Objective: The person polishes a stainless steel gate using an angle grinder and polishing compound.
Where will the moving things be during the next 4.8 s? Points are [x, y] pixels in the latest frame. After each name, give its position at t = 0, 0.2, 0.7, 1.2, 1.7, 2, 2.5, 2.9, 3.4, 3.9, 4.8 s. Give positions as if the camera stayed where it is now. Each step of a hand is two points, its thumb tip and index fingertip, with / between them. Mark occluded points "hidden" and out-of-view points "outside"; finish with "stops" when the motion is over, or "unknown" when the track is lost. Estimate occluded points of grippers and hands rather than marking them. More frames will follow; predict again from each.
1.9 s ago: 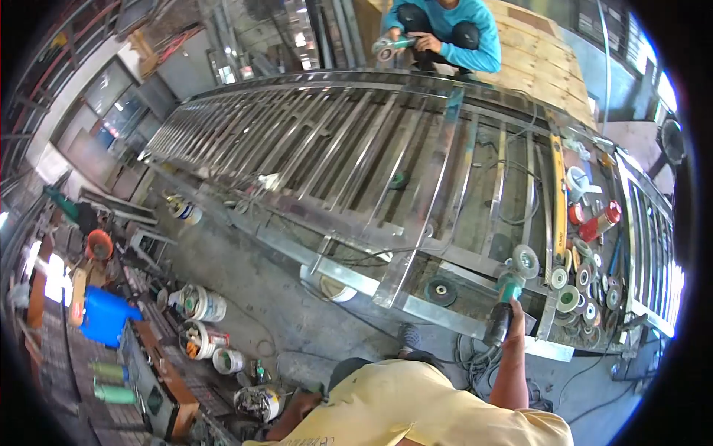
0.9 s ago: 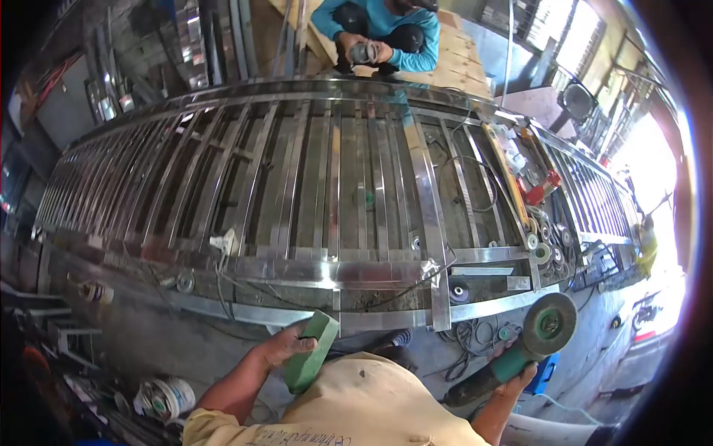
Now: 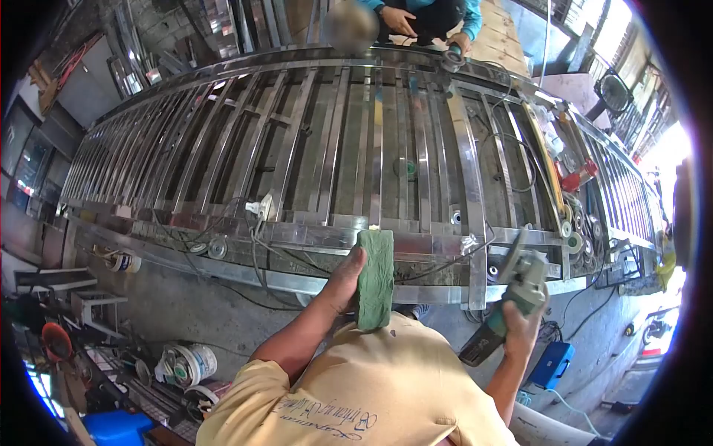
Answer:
green angle grinder with polishing disc: [513, 309] [476, 291] [459, 280] [470, 277] [522, 279] [539, 310] [540, 314] [538, 307] stops
green polishing compound bar: [375, 279] [389, 267] [401, 278] [418, 264] [488, 274] [513, 244] [503, 259] stops
left hand: [358, 246]/[384, 247] [386, 238]/[391, 225] [414, 245]/[411, 233] [433, 238]/[423, 212] [504, 266]/[503, 238] [533, 232]/[519, 212] [517, 199]/[508, 181] [412, 101]/[410, 93] [420, 46]/[421, 50] [428, 45]/[426, 49] [448, 26]/[446, 31]
right hand: [508, 304]/[533, 278] [458, 305]/[499, 266] [439, 303]/[478, 262] [452, 297]/[490, 259] [532, 272]/[526, 259] [559, 313]/[543, 293] [558, 317]/[542, 304] [557, 305]/[542, 291] [555, 305]/[540, 291] stops

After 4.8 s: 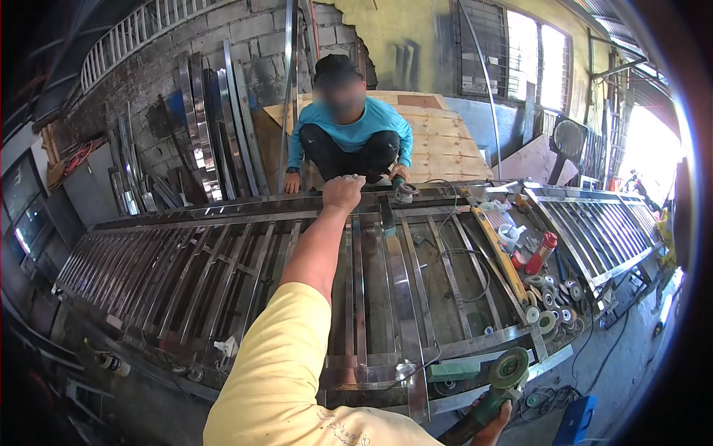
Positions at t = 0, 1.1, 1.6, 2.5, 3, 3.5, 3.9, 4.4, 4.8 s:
green angle grinder with polishing disc: [490, 406] [493, 409] [458, 430] outside outside outside [286, 439] [245, 395] [280, 429]
white extension socket with gray cord: [227, 347] [227, 347] hidden hidden [228, 341] [230, 343] [200, 330] [179, 337] [224, 390]
left hand: [357, 180]/[358, 183] [354, 287]/[353, 278] [237, 330]/[228, 326] [236, 342]/[221, 340] [231, 340]/[219, 338] [232, 344]/[223, 337] [196, 336]/[191, 324] [177, 345]/[168, 331] [212, 398]/[209, 373]
right hand: [512, 401]/[493, 393] [512, 405]/[498, 396] [474, 427]/[470, 409] outside/[453, 437] outside outside [269, 439]/[312, 432] [228, 402]/[265, 388] [261, 426]/[314, 415]

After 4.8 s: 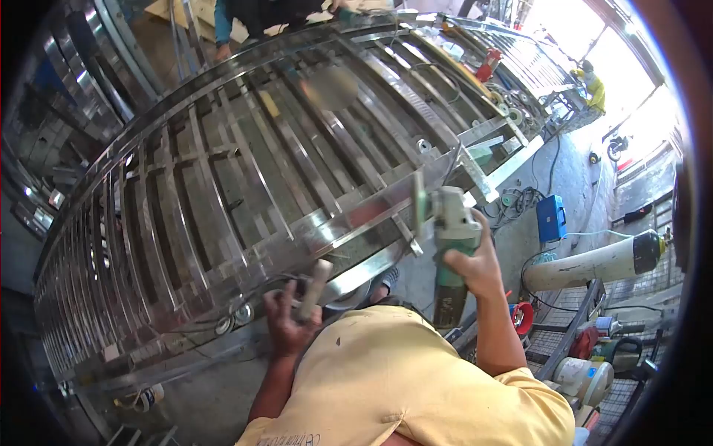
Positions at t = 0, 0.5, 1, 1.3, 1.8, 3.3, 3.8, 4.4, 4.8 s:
green angle grinder with polishing disc: [452, 248] [551, 266] [533, 264] [530, 255] [497, 234] [429, 179] [440, 163] [444, 175] [452, 154]
white extension socket with gray cord: [315, 288] hidden [198, 174] [203, 197] [214, 234] stops
left hand: [312, 310]/[286, 282] [35, 111]/[23, 132] [202, 180]/[182, 171] [210, 200]/[206, 211] [267, 236]/[250, 222] [279, 253]/[268, 248] [282, 250]/[270, 247] stops
right hand: [446, 256]/[463, 210] [574, 253]/[563, 243] [552, 249]/[544, 241] [548, 238]/[538, 232] [496, 230]/[505, 202] [433, 197]/[436, 161] [440, 179]/[446, 144] [443, 198]/[454, 159] [456, 175]/[466, 139]

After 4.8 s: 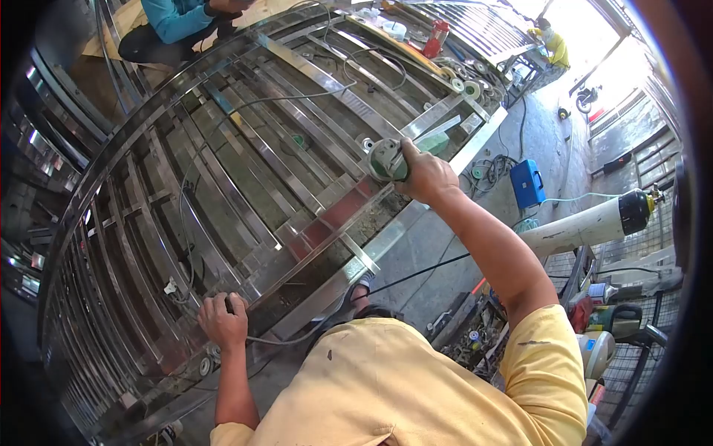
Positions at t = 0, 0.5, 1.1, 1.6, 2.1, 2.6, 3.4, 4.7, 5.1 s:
green angle grinder with polishing disc: [392, 162] [394, 156] [358, 240] [367, 217] [417, 174] [355, 225] [408, 208] [312, 269] [265, 281]
left hand: [232, 296]/[224, 296] [231, 295]/[224, 296] [231, 296]/[224, 299] [230, 296]/[224, 299] [229, 295]/[224, 301] [226, 297]/[223, 299] [219, 323]/[208, 311] [188, 339]/[184, 330] [189, 340]/[182, 332]
right hand: [400, 185]/[408, 139] [397, 179]/[403, 141] [353, 261]/[368, 211] [358, 241]/[377, 191] [396, 189]/[420, 151] [350, 247]/[368, 194] [383, 221]/[411, 182] [298, 296]/[320, 240] [280, 303]/[263, 252]

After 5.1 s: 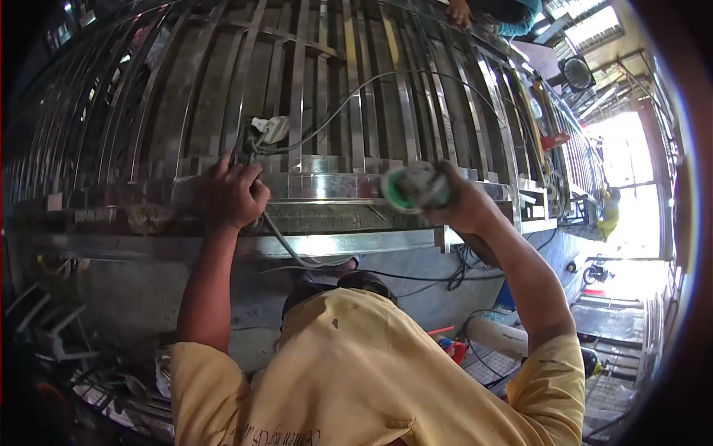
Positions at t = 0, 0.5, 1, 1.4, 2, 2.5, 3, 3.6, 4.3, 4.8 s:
green angle grinder with polishing disc: [427, 190] [422, 184] [413, 180] [450, 182] [413, 197] [447, 213] [514, 228] [534, 300] [541, 296] [503, 255]
green polishing compound bar: [522, 202] [522, 202] [522, 202] [522, 202] [522, 202] [522, 202] [522, 202] [529, 207] [561, 178] [458, 114]
left hand: [256, 182]/[257, 169] [254, 181]/[254, 167] [256, 181]/[255, 169] [257, 182]/[256, 170] [256, 185]/[253, 176] [256, 184]/[256, 173] [247, 157]/[246, 140] [532, 207]/[532, 198] [572, 174]/[569, 184] [467, 95]/[476, 117]
right hand: [430, 216]/[442, 169] [428, 211]/[434, 164] [427, 204]/[424, 160] [458, 199]/[462, 159] [417, 229]/[437, 177] [443, 240]/[472, 200] [507, 241]/[522, 223] [545, 305]/[532, 293] [552, 302]/[540, 289] [513, 256]/[516, 233]

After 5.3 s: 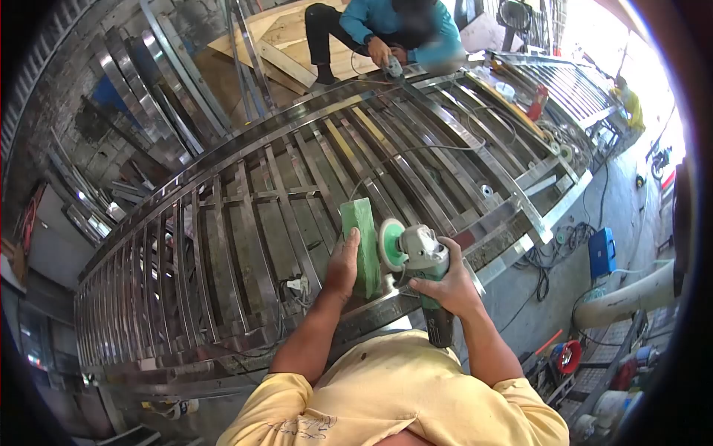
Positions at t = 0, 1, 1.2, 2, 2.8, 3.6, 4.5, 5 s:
green angle grinder with polishing disc: [428, 271] [467, 269] [488, 268] [462, 219] [402, 248] [434, 230] [431, 232] [417, 214]
green polishing compound bar: [361, 248] [386, 235] [351, 193] [337, 179] stops
left hand: [350, 230]/[362, 234] [391, 236]/[373, 215] [358, 203]/[335, 183] [449, 279]/[432, 233] [387, 288]/[383, 239] [407, 254]/[438, 210] [404, 258]/[429, 209] [396, 240]/[413, 194]
right hand: [411, 285]/[441, 240] [458, 264]/[475, 229] [498, 254]/[489, 233] [461, 216]/[478, 195] [385, 267]/[375, 248] [426, 228]/[409, 229] [419, 231]/[413, 226] [404, 216]/[398, 214]

